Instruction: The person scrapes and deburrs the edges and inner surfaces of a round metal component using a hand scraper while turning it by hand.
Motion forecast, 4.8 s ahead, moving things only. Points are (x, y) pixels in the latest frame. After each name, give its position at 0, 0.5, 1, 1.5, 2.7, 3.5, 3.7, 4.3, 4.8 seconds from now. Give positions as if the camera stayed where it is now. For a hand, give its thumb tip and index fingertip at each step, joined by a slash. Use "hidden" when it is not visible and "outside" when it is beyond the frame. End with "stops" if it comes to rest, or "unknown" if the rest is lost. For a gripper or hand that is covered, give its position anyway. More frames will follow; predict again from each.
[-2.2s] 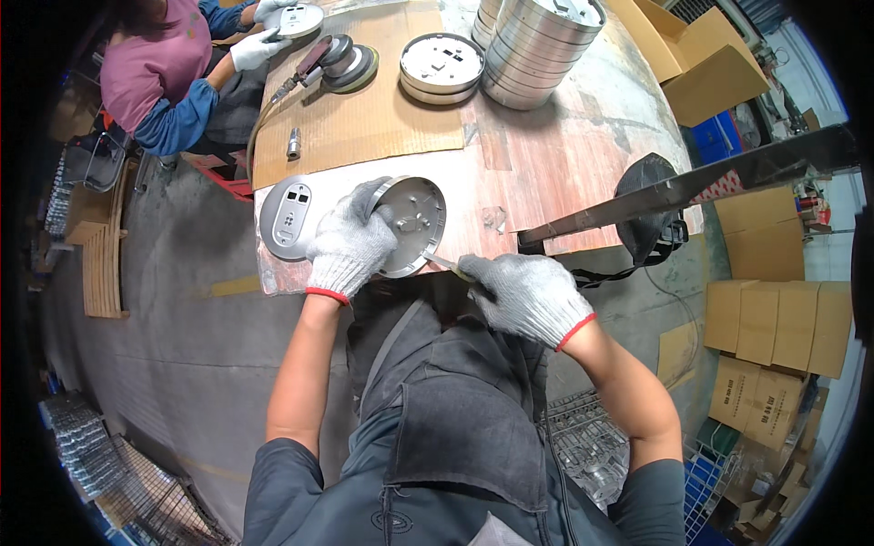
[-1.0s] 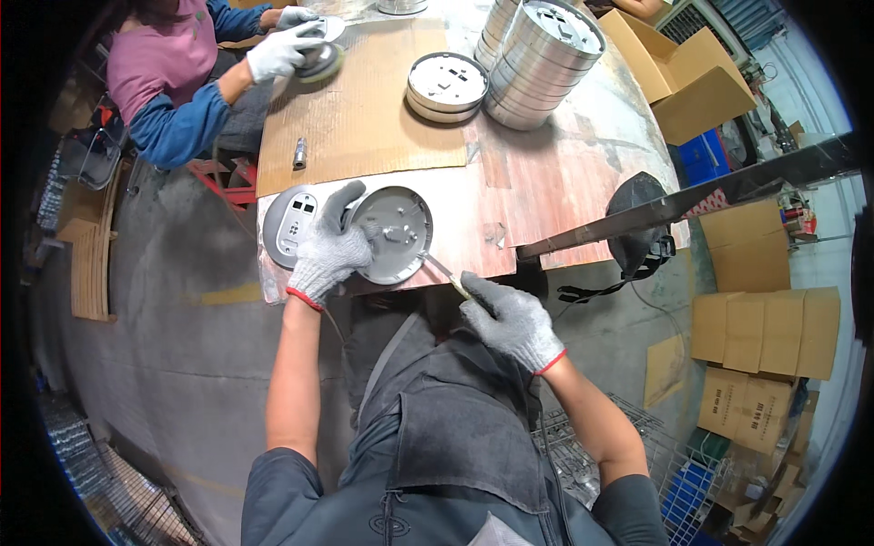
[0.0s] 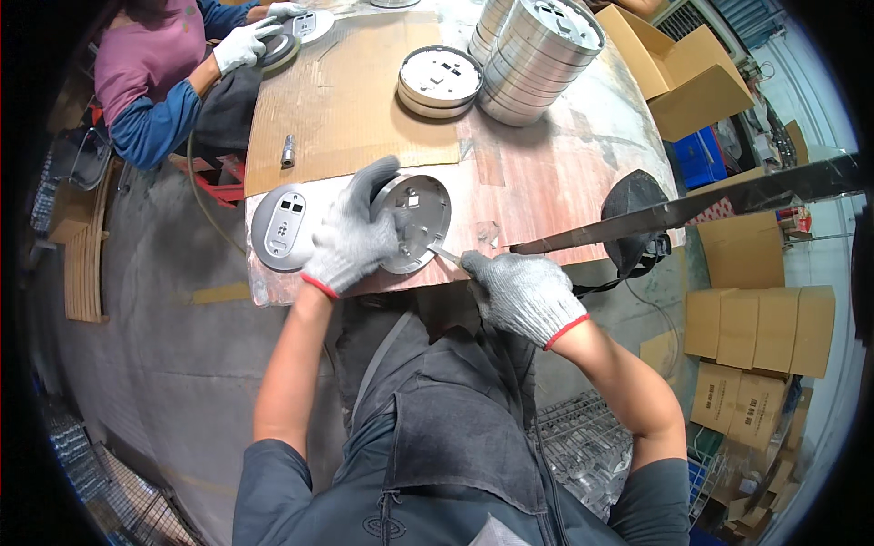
round metal cover with square cutouts: (411, 224) (409, 222) (406, 223) (403, 222) (403, 226) (398, 225) (401, 223) (413, 227) (398, 209)
hand scraper with narrow steel blade: (457, 261) (459, 257) (457, 265) (451, 268) (454, 273) (461, 268) (470, 266) (452, 269) (440, 250)
left hand: (389, 215)/(384, 169) (373, 231)/(372, 175) (372, 234)/(369, 181) (374, 226)/(367, 180) (371, 237)/(361, 186) (363, 233)/(355, 183) (366, 233)/(361, 181) (370, 236)/(372, 180) (369, 214)/(356, 167)
right hand: (481, 287)/(479, 271) (483, 280)/(481, 264) (479, 294)/(476, 274) (483, 304)/(478, 276) (481, 309)/(470, 275) (470, 293)/(470, 262) (486, 291)/(486, 261) (474, 299)/(474, 273) (460, 281)/(457, 252)

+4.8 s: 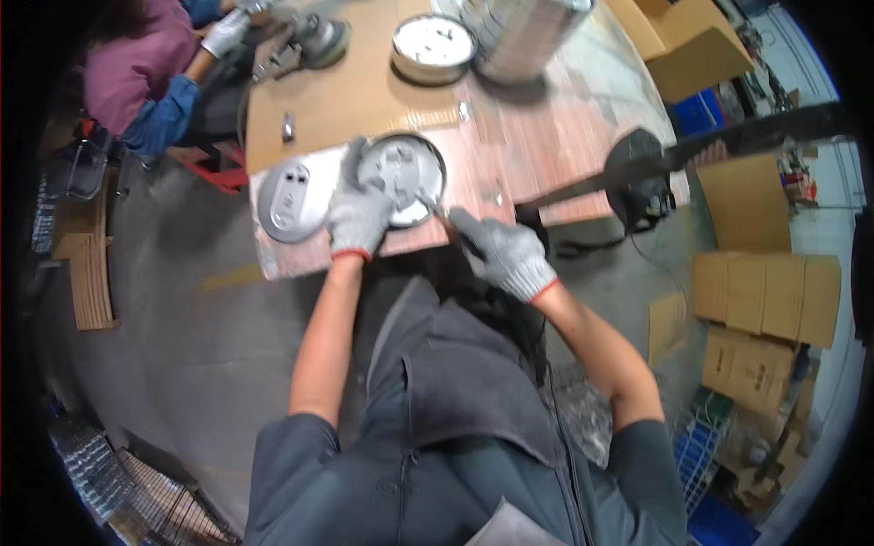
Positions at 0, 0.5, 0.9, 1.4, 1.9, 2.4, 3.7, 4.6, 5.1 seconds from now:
round metal cover with square cutouts: (400, 180) (405, 194) (400, 203) (443, 187) (442, 178) (425, 176) (419, 181) (426, 40) (431, 46)
hand scraper with narrow steel blade: (444, 216) (472, 231) (475, 238) (473, 231) (474, 224) (462, 222) (452, 229) (438, 160) (431, 157)
left hand: (372, 187)/(357, 143) (368, 197)/(352, 149) (358, 193)/(363, 154) (402, 204)/(393, 153) (400, 192)/(396, 139) (394, 182)/(380, 135) (384, 193)/(369, 146) (391, 39)/(370, 16) (348, 76)/(330, 59)
right hand: (465, 244)/(460, 217) (488, 266)/(489, 234) (490, 270)/(490, 239) (486, 257)/(489, 242) (492, 249)/(496, 238) (480, 249)/(479, 231) (467, 261)/(466, 233) (439, 189)/(448, 158) (427, 193)/(435, 159)

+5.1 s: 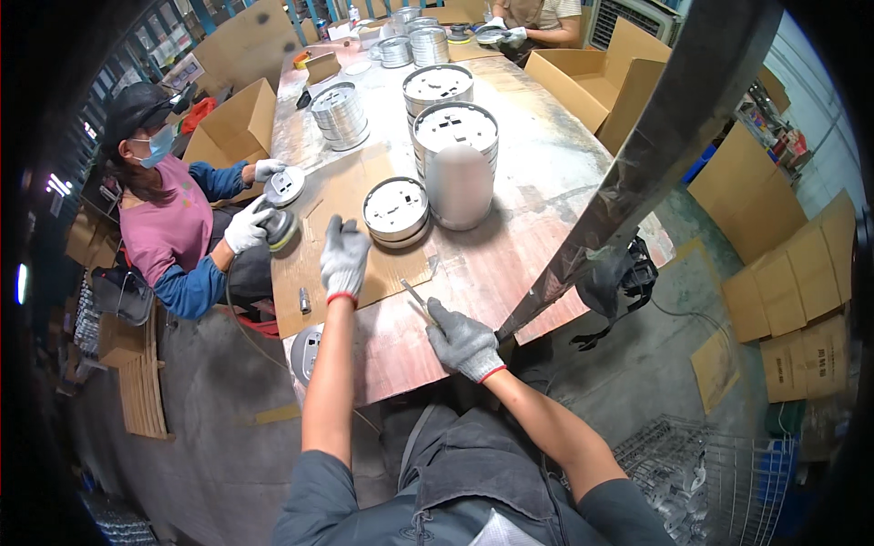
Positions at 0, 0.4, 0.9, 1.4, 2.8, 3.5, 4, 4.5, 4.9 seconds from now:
round metal cover with square cutouts: (313, 355) (312, 357) (345, 383) (359, 380) (380, 363) stops
hand scraper with narrow steel blade: (422, 303) (424, 303) (429, 298) (437, 375) (438, 376) (436, 381) (430, 379) (435, 377) (429, 380)
left hand: (345, 241)/(328, 227) (328, 348)/(294, 329) (340, 385)/(326, 366) (351, 385)/(343, 367) (392, 377)/(372, 365) (375, 376)/(370, 370) (378, 373)/(374, 374) (374, 375)/(368, 361) (377, 378)/(366, 361)
right hand: (425, 334)/(425, 304) (432, 329)/(433, 301) (438, 328)/(441, 296) (454, 390)/(447, 364) (454, 384)/(457, 371) (472, 400)/(453, 376) (460, 401)/(441, 372) (462, 396)/(447, 371) (467, 397)/(446, 375)

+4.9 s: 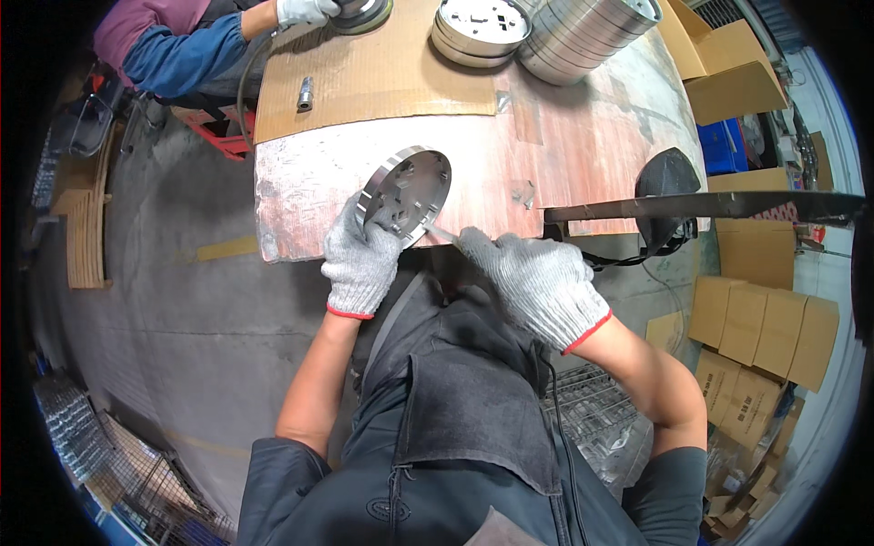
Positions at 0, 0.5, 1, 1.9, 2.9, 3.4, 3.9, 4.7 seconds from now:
round metal cover with square cutouts: (404, 198) (388, 196) (382, 189) (426, 182) (421, 168) (419, 163) (419, 157) (427, 165)
hand scraper with narrow steel blade: (456, 240) (451, 240) (440, 238) (478, 230) (484, 217) (476, 215) (480, 211) (465, 211)
left hand: (375, 221)/(364, 195) (367, 213)/(365, 206) (361, 204)/(352, 205) (416, 198)/(398, 150) (399, 176)/(389, 155) (401, 171)/(390, 154) (384, 170)/(382, 146) (389, 181)/(393, 150)
right hand: (500, 276)/(483, 239) (488, 280)/(467, 238) (463, 272)/(456, 239) (497, 263)/(497, 229) (513, 252)/(503, 219) (494, 244)/(492, 217) (495, 237)/(494, 204) (497, 239)/(484, 208)

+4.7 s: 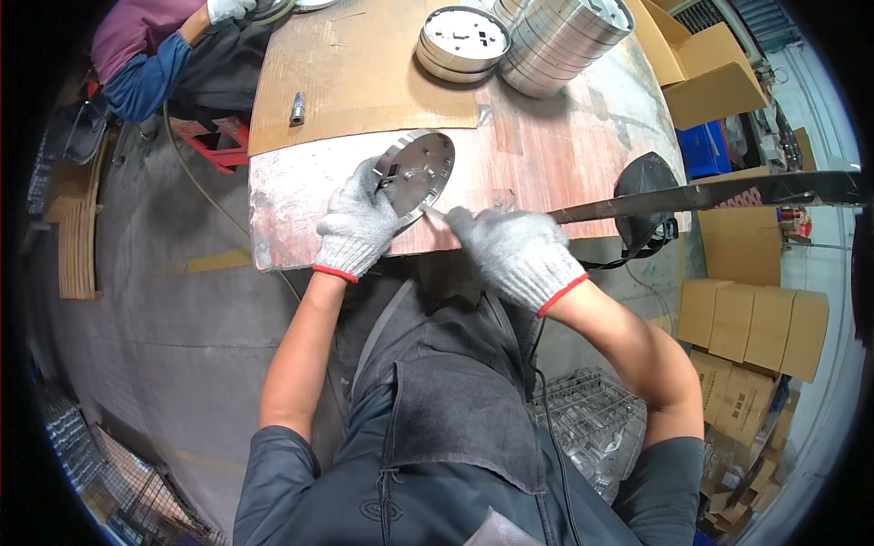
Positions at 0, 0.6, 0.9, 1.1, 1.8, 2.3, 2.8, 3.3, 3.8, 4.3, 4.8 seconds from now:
round metal cover with square cutouts: (412, 177) (401, 179) (414, 180) (421, 178) (399, 176) (393, 201) (424, 182) (431, 184) (418, 178) (418, 173) (421, 180)
hand scraper with narrow steel blade: (449, 220) (442, 219) (464, 221) (467, 220) (456, 218) (461, 230) (470, 238) (476, 229) (470, 230) (461, 225) (478, 235)
left hand: (377, 193)/(381, 163) (370, 190)/(366, 178) (381, 193)/(378, 174) (389, 195)/(389, 170) (376, 189)/(365, 186) (379, 184)/(371, 172) (401, 196)/(393, 168) (407, 201)/(398, 173) (394, 188)/(379, 184) (395, 184)/(382, 182) (395, 191)/(385, 182)
right hand: (480, 246)/(468, 217) (456, 247)/(455, 215) (486, 247)/(488, 224) (488, 247)/(490, 228) (477, 246)/(475, 224) (477, 258)/(476, 229) (485, 263)/(485, 237) (498, 263)/(498, 238) (490, 259)/(491, 238) (475, 258)/(475, 228) (494, 268)/(493, 236)

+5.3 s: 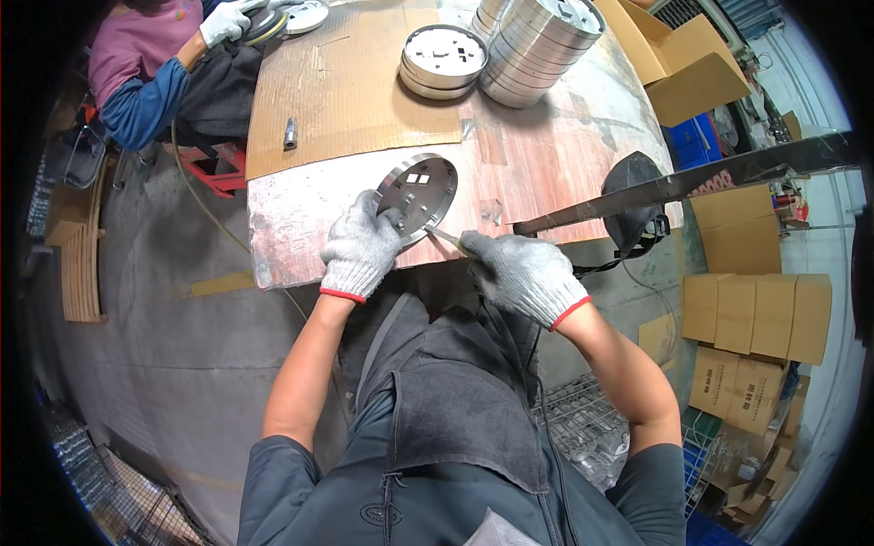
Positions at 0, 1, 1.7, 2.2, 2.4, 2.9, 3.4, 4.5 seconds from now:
round metal cover with square cutouts: (415, 199) (400, 202) (406, 207) (397, 203) (394, 203) (411, 204) (421, 208) (394, 214)
hand scraper with narrow steel blade: (457, 243) (465, 234) (455, 247) (450, 247) (446, 244) (468, 248) (455, 250) (493, 259)
left hand: (388, 215)/(376, 203) (378, 219)/(362, 217) (383, 223)/(374, 209) (374, 217)/(360, 219) (373, 215)/(360, 222) (383, 215)/(371, 200) (382, 223)/(379, 207) (383, 221)/(377, 213)
right hand: (482, 268)/(477, 250) (480, 252)/(483, 243) (470, 266)/(474, 257) (468, 271)/(468, 248) (464, 271)/(462, 243) (484, 273)/(483, 250) (476, 275)/(474, 257) (502, 292)/(502, 265)

